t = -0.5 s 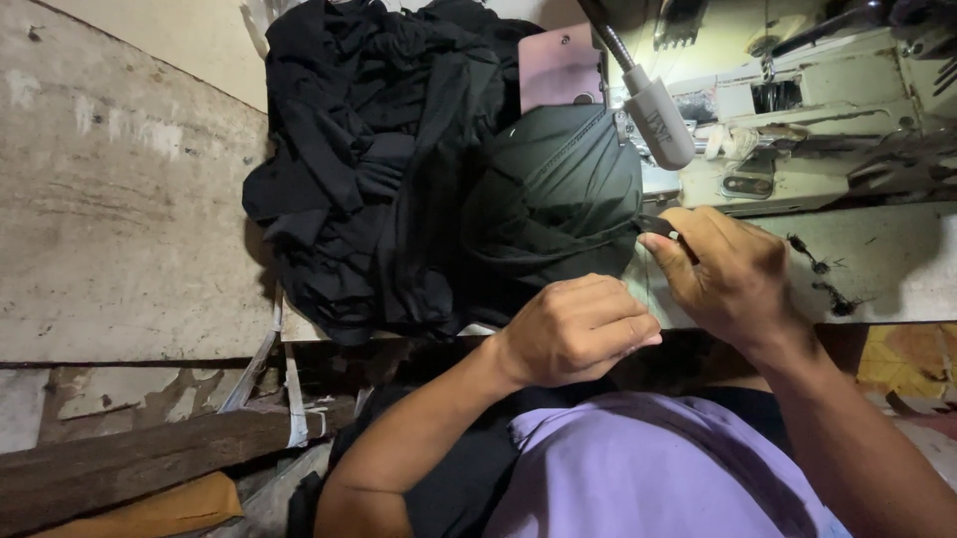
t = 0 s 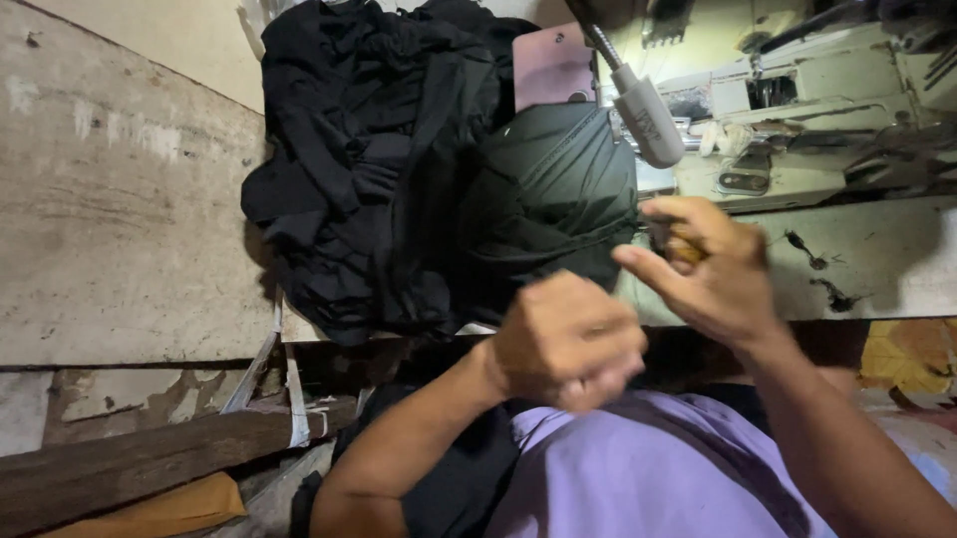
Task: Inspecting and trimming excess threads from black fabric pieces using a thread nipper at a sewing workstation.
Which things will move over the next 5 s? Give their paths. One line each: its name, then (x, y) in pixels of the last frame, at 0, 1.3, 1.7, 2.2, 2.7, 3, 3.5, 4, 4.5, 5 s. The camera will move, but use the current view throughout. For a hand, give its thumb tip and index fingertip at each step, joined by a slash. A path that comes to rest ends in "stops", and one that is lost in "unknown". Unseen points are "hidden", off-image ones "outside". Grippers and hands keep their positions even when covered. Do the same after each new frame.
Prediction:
thread nipper: (676, 245) (725, 279) (701, 291) (671, 306) (689, 293) (689, 288) (691, 276) (696, 211) stops
black fabric piece: (547, 206) (547, 206) (547, 206) (553, 218) (557, 215) (560, 199) (563, 194) (556, 200) stops
left hand: (641, 360)/(648, 341) (586, 272)/(586, 281) (611, 308)/(611, 313) (572, 197)/(573, 191) (566, 192)/(581, 187) (620, 270)/(627, 243) (609, 237)/(622, 222) (619, 197)/(611, 197) (630, 189)/(610, 178) (602, 194)/(605, 185)
right hand: (622, 251)/(637, 216) (683, 261)/(687, 287) (643, 299)/(604, 270) (621, 292)/(618, 288) (635, 280)/(633, 281) (634, 274)/(635, 272) (647, 281)/(643, 252) (663, 218)/(677, 195) (665, 210)/(699, 180) (668, 218)/(693, 223)

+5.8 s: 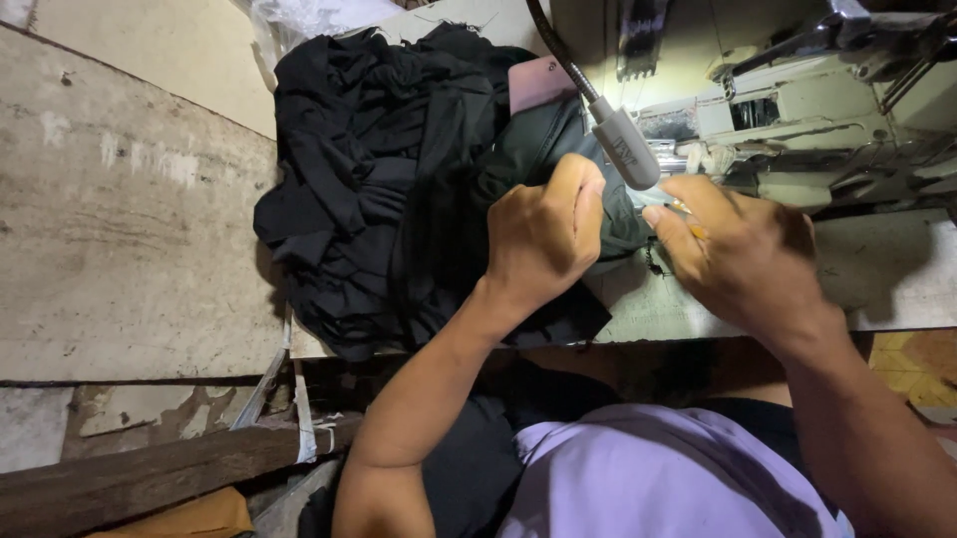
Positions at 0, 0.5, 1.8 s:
thread nipper: (688, 221) (682, 215) (657, 327)
left hand: (588, 185)/(586, 197) (580, 212)/(572, 233) (630, 278)/(620, 240)
right hand: (674, 251)/(661, 211) (697, 268)/(659, 222) (613, 312)/(612, 304)

